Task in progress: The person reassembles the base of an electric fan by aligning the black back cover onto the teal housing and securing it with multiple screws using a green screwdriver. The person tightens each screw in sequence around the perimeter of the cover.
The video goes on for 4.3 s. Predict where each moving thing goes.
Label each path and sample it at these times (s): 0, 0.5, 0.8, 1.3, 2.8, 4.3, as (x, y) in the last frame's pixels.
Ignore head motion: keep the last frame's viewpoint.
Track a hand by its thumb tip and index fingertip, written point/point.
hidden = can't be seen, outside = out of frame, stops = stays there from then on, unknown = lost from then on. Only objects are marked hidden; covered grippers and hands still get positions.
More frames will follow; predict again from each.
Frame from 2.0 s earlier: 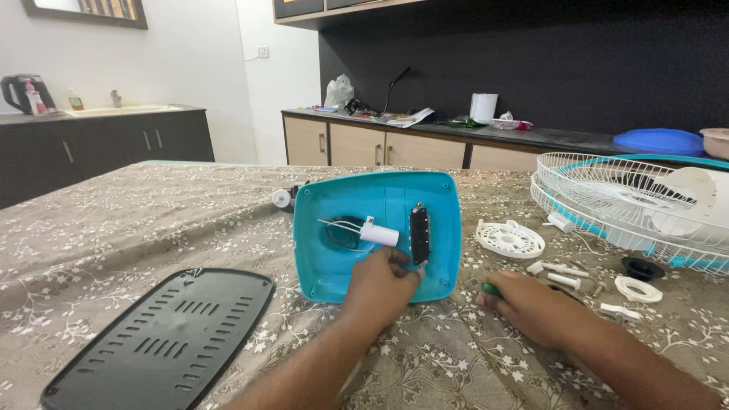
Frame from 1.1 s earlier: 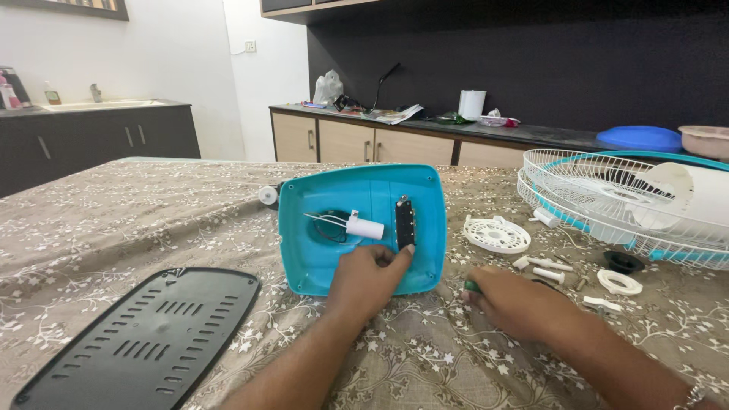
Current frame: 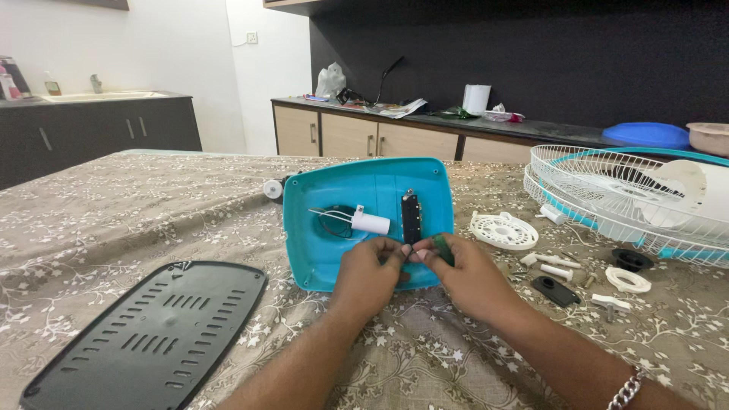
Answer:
left hand: (406, 248)/(405, 253) (404, 252)/(405, 254) (404, 252)/(406, 254) (404, 261)/(405, 252) (415, 264)/(411, 253) (415, 269)/(417, 254)

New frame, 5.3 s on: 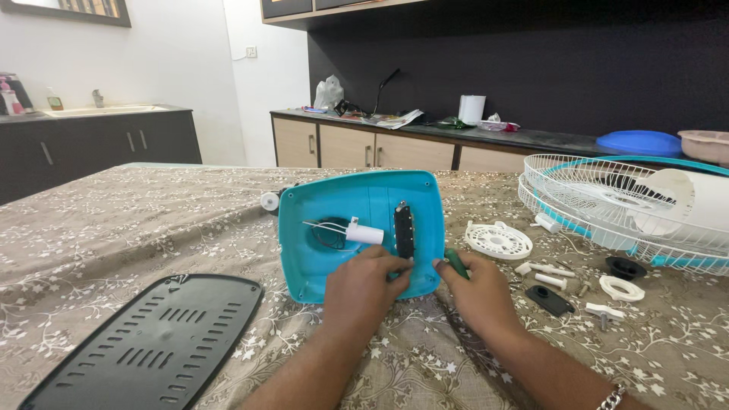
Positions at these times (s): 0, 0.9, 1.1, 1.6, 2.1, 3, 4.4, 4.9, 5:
green screwdriver: (454, 262) (454, 261) (454, 260) (452, 260) (453, 264) (452, 264) (471, 251) (469, 243) (461, 240)
left hand: (409, 280)/(409, 267) (408, 272)/(413, 265) (409, 271)/(416, 251) (411, 268)/(407, 246) (411, 278)/(409, 249) (408, 273)/(407, 240) (413, 274)/(396, 241) (406, 277)/(414, 210) (399, 277)/(420, 212)
right hand: (437, 263)/(440, 265) (437, 262)/(440, 255) (437, 261)/(440, 254) (433, 260)/(438, 250) (436, 264)/(439, 254) (435, 264)/(441, 252) (452, 250)/(452, 238) (449, 242)/(451, 243) (451, 238)/(456, 236)

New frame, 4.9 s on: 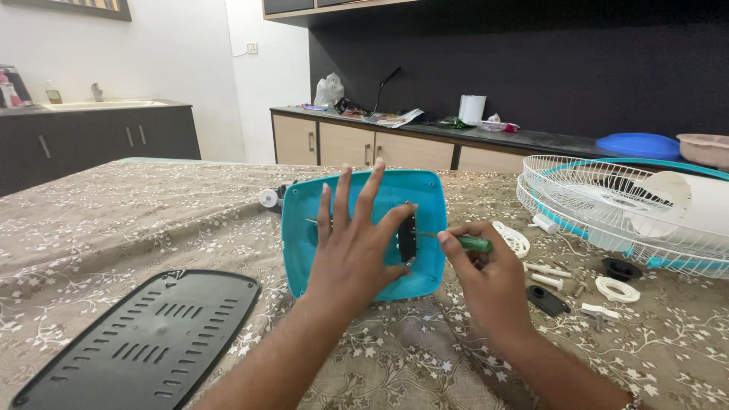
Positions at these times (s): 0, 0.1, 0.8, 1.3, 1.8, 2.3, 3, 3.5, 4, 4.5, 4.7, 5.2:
green screwdriver: (467, 241) (459, 238) (432, 302) (437, 306) (429, 296) (443, 267) (437, 291) (436, 292) (438, 290) (436, 283) (445, 282) (438, 288)
left hand: (404, 275)/(412, 208) (397, 275)/(419, 210) (402, 277)/(414, 204) (401, 276)/(418, 213) (407, 273)/(403, 257) (401, 280)/(419, 239) (406, 281)/(422, 238) (407, 279)/(421, 239) (406, 279)/(419, 239) (408, 280)/(418, 238) (409, 276)/(419, 236) (408, 273)/(417, 230)
right hand: (447, 240)/(449, 242) (449, 237)/(454, 235) (434, 280)/(419, 297) (434, 285)/(420, 302) (426, 272)/(411, 276) (429, 279)/(426, 274) (424, 298)/(426, 277) (423, 298)/(425, 277) (425, 297)/(427, 275) (422, 288)/(432, 277) (427, 290)/(435, 280) (425, 296)/(421, 276)

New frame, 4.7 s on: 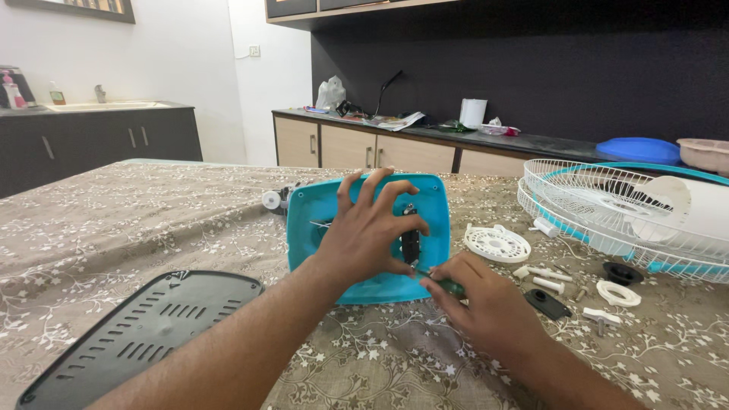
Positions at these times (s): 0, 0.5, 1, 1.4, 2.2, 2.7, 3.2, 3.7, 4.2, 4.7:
green screwdriver: (445, 284) (439, 289) (436, 287) (429, 279) (430, 285) (429, 285) (429, 284) (443, 279) (450, 286) (442, 289)
right hand: (428, 291)/(436, 281) (426, 297)/(422, 277) (431, 301)/(410, 271) (429, 301)/(426, 289) (433, 306)/(426, 297) (440, 306)/(423, 294) (432, 301)/(426, 292) (431, 288)/(441, 268) (419, 284)/(445, 277) (429, 292)/(446, 275)

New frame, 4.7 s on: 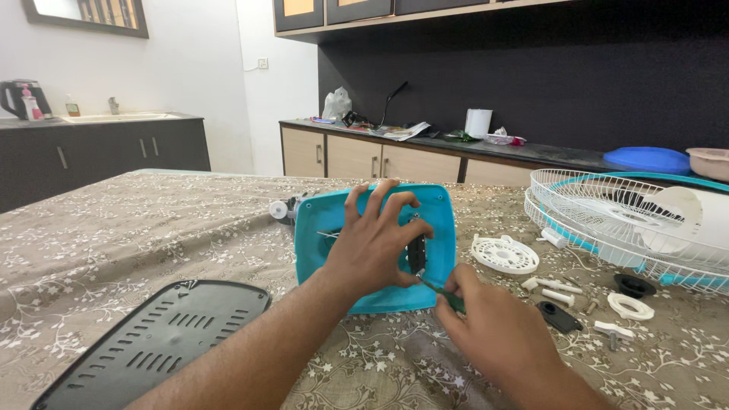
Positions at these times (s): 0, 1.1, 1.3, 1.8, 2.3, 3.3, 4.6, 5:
green screwdriver: (451, 300) (454, 294) (452, 293) (445, 298) (439, 290) (442, 296) (440, 288) (462, 306)
left hand: (416, 288)/(425, 238) (411, 286)/(430, 232) (411, 286)/(430, 231) (412, 286)/(430, 232) (405, 279)/(438, 205) (394, 190)/(352, 207) (388, 193)/(347, 209) (379, 195)/(357, 194)
right hand: (437, 303)/(454, 286) (445, 298)/(461, 294) (445, 300)/(453, 306) (443, 303)/(456, 312) (437, 299)/(455, 307) (449, 289)/(439, 306) (432, 279)/(433, 278) (451, 292)/(433, 303)

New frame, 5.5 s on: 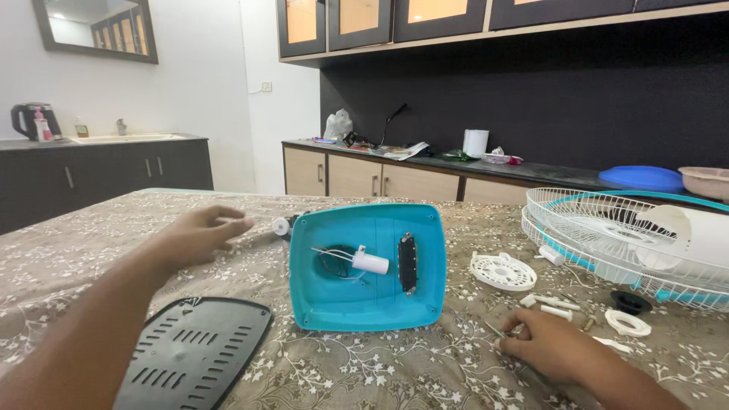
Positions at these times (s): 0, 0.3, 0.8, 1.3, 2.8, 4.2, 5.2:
green screwdriver: (515, 351) (523, 365) (523, 365) (523, 365) (523, 365) hidden hidden
black vented cover: (186, 358) (173, 364) (170, 369) (158, 383) (397, 400) (392, 387) (392, 387)
bunch of small screws: (191, 302) (191, 302) (191, 302) (191, 302) hidden hidden (500, 332)
left hand: (249, 223)/(241, 222) (165, 323)/(151, 321) (135, 328)/(120, 344) (145, 331)/(160, 334) (450, 376)/(450, 345) (457, 332)/(458, 318) (451, 366)/(435, 357)
right hand: (501, 347)/(510, 336) (455, 321)/(475, 311) (373, 348)/(397, 345) (377, 364)/(396, 350) (465, 285)/(465, 293) (491, 286)/(462, 299) (511, 299)/(474, 299)

